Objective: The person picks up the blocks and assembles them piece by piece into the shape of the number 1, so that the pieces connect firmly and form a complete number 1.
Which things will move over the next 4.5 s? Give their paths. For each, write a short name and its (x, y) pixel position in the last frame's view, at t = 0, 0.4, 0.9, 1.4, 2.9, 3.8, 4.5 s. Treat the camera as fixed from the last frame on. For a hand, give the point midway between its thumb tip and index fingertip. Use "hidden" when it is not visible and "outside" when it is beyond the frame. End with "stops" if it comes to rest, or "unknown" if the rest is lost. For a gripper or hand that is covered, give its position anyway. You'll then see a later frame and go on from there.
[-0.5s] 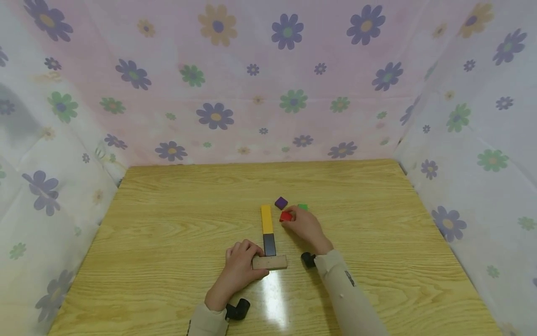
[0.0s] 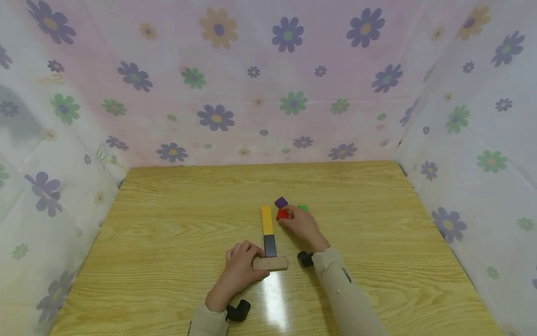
red square block: (283, 215) (281, 207) (275, 200) (269, 197) (264, 202) stops
right hand: (285, 216) (283, 208) (278, 202) (275, 202) (268, 196) stops

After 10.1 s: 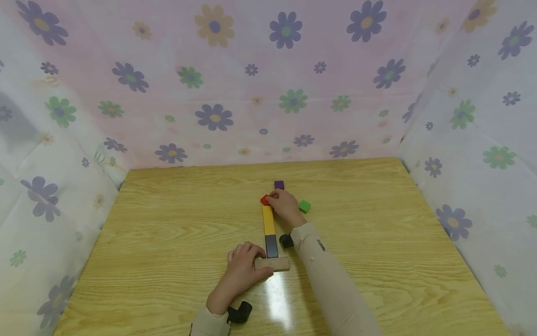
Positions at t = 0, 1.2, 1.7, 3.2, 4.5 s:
purple square block: (279, 185) (279, 185) (279, 185) (278, 187) (250, 195)
left hand: (275, 265) (257, 237) (255, 204) (285, 190) (256, 195)

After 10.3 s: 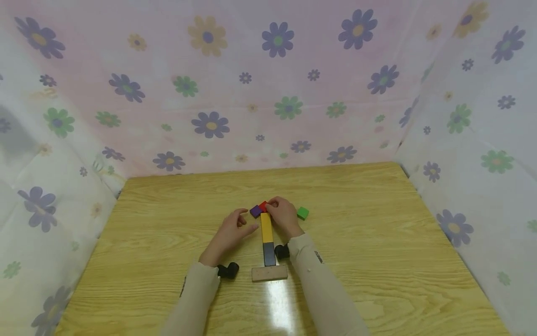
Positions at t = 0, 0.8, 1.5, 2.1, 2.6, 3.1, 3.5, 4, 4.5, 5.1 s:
left hand: (258, 219) (266, 265) (268, 276) stops
right hand: (272, 205) (272, 204) (273, 204) (273, 203) (276, 200) (290, 198) (304, 202) (307, 211) (305, 215) (301, 216)

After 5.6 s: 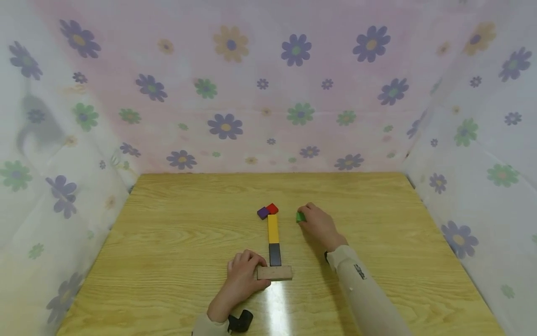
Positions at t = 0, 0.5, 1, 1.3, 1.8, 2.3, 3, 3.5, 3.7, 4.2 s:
green square block: (300, 217) (288, 210) (267, 208) (256, 215) (252, 219) stops
right hand: (304, 219) (292, 212) (270, 211) (259, 218) (257, 220) (256, 219) (257, 220) (266, 216) (271, 215) (263, 218)

